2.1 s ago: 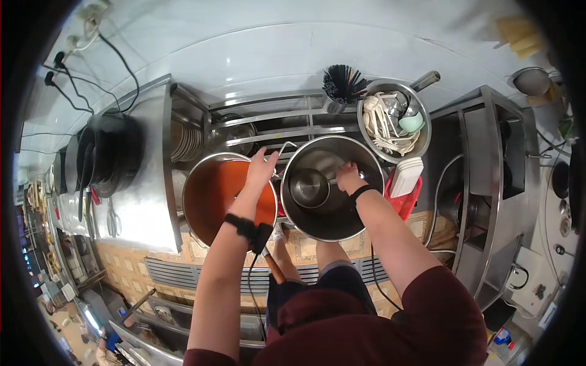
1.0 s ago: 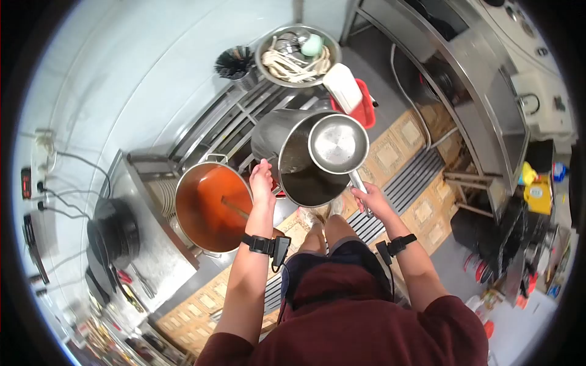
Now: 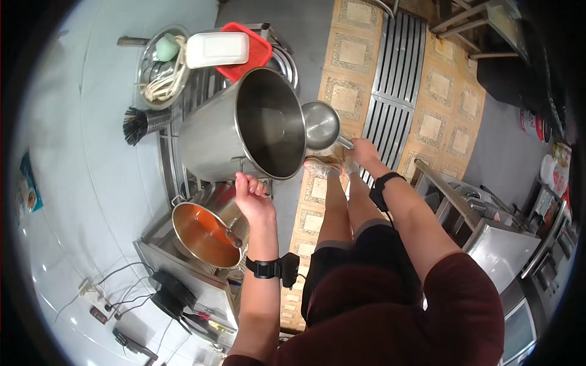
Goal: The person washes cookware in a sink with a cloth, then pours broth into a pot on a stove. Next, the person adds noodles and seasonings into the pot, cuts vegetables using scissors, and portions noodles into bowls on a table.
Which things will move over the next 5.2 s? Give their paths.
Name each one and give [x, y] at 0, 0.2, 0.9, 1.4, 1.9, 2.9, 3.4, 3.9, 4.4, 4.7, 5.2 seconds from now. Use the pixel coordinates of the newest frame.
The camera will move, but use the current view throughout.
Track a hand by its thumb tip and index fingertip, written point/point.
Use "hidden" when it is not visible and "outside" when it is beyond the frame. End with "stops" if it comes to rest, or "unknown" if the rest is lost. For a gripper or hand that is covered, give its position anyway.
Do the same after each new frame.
large steel stockpot: [245, 128] [251, 125] [257, 124] [256, 124] [258, 122] [261, 120] [264, 117] [265, 116] [233, 134] [201, 157] [165, 168]
steel dipper with handle: [319, 125] [317, 122] [314, 118] [314, 118] [313, 117] [312, 116] [312, 115] [311, 115] [310, 130] [302, 144] [236, 205]
left hand: [236, 174]/[246, 180] [247, 172]/[257, 183] [266, 167]/[273, 180] [274, 167]/[280, 178] [274, 165]/[282, 176] [276, 160]/[286, 171] [279, 156]/[290, 168] [274, 157]/[283, 169] [173, 175]/[180, 186] [147, 190]/[152, 195] [150, 224]/[151, 214]
right hand: [350, 152]/[353, 148] [348, 147]/[350, 143] [345, 139]/[347, 134] [345, 138]/[346, 131] [344, 137]/[346, 131] [342, 136]/[345, 130] [341, 135]/[345, 130] [342, 136]/[345, 130] [350, 148]/[352, 141] [348, 169]/[352, 161] [291, 243]/[300, 233]

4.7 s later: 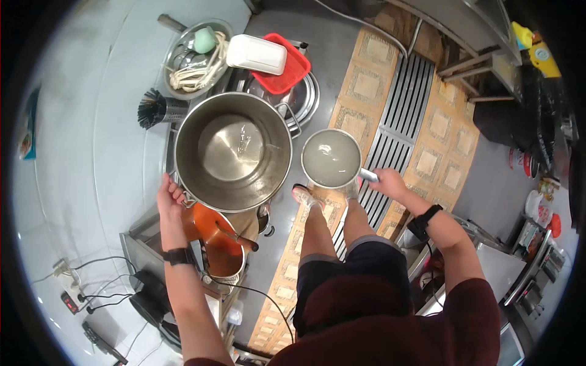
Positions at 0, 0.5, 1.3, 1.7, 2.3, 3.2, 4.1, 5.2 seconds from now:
large steel stockpot: [233, 152] [188, 152] stops
steel dipper with handle: [331, 158] [279, 200] [143, 314] [134, 327] [130, 316] [136, 331] [232, 306] [356, 200]
left hand: [165, 173]/[170, 179] [156, 212]/[158, 203] [209, 353]/[210, 347] [177, 344]/[168, 341] [177, 344]/[171, 341] [145, 361]/[139, 357] [75, 297]/[71, 300] [160, 178]/[163, 186]
right hand: [372, 185]/[375, 179] [338, 238]/[348, 230] [161, 325]/[161, 323] [147, 330]/[146, 330] [138, 317]/[137, 315] [138, 328]/[133, 326] [266, 325]/[270, 324] [377, 250]/[383, 241]

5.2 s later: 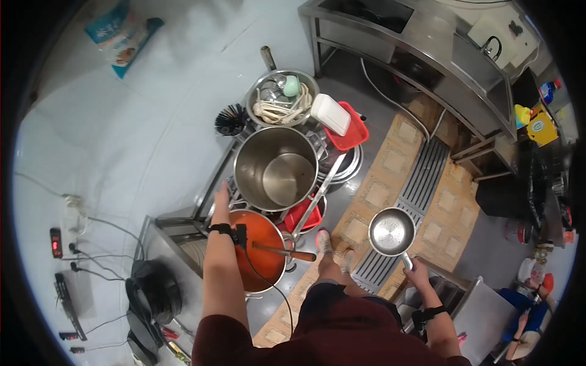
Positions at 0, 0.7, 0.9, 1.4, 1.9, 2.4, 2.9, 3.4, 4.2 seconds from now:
large steel stockpot: [276, 168] [329, 177] [345, 181] [383, 191] [390, 196] [387, 191] [318, 173] [280, 160] [280, 160]
steel dipper with handle: [392, 231] [371, 202] [378, 207] [379, 214] [380, 213] [385, 213] [394, 210] [375, 213] [138, 338]
left hand: [225, 181]/[218, 190] [290, 195]/[296, 204] [335, 204]/[337, 211] [390, 221]/[389, 228] [397, 225]/[396, 230] [390, 213]/[390, 220] [269, 162]/[272, 166] [237, 177]/[237, 172] outside
right hand: [404, 270]/[408, 264] [382, 234]/[385, 231] [389, 236]/[390, 234] [388, 237]/[387, 234] [389, 236]/[388, 233] [394, 237]/[394, 233] [409, 244]/[409, 238] [397, 268]/[398, 261] [169, 345]/[168, 341]

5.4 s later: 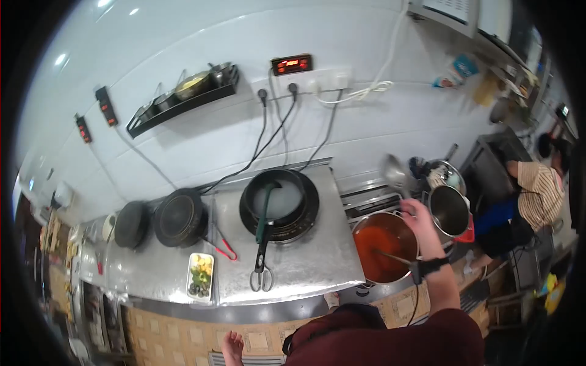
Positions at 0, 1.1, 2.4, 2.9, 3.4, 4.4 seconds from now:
right hand: [408, 202]/[406, 201] [433, 206]/[432, 204] unknown

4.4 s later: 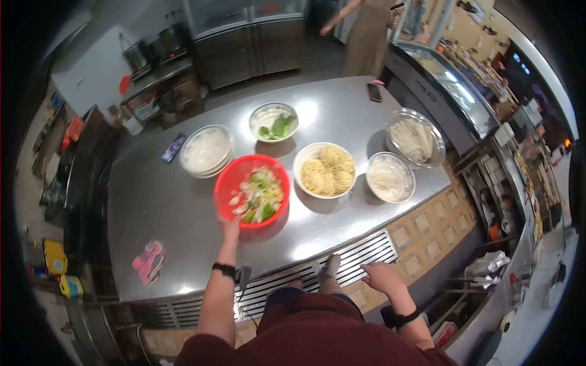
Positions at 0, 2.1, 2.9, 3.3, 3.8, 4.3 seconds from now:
large steel mixing bowl: [416, 138] [416, 139] [418, 154] stops
bunch of white noodles: [413, 139] [413, 139] [413, 139] [418, 142] [417, 145] [425, 147]
left hand: [238, 215]/[220, 205] [373, 179]/[372, 179] [419, 150]/[402, 144] [417, 156]/[405, 153] [413, 154]/[408, 152] [428, 154]/[421, 149]
right hand: [364, 280]/[364, 268] [419, 156]/[420, 163] [424, 155]/[422, 149] [431, 153]/[430, 147] [428, 155]/[425, 152] [437, 156]/[434, 152]

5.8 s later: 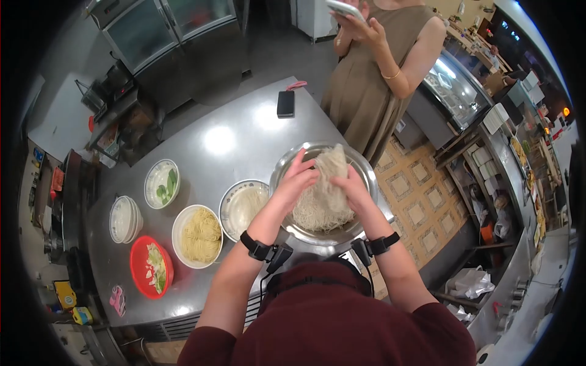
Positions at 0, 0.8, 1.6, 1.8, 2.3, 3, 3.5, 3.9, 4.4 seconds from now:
bunch of white noodles: [327, 178] [288, 206] [243, 216] [213, 219] [235, 227] [249, 232] [308, 193] [304, 190] [300, 197]
left hand: [312, 171]/[301, 154] [294, 186]/[296, 192] [225, 202]/[229, 197] [202, 202]/[204, 200] [222, 212]/[225, 209] [231, 216]/[237, 212] [311, 189]/[315, 186] [293, 179]/[306, 176] [286, 184]/[293, 178]
right hand: [333, 180]/[333, 162] [320, 219]/[313, 204] [365, 187]/[361, 185] [356, 187]/[358, 177] [347, 189]/[343, 177] [334, 187]/[334, 181] [318, 200]/[313, 158] [320, 212]/[326, 176] [338, 208]/[337, 203]

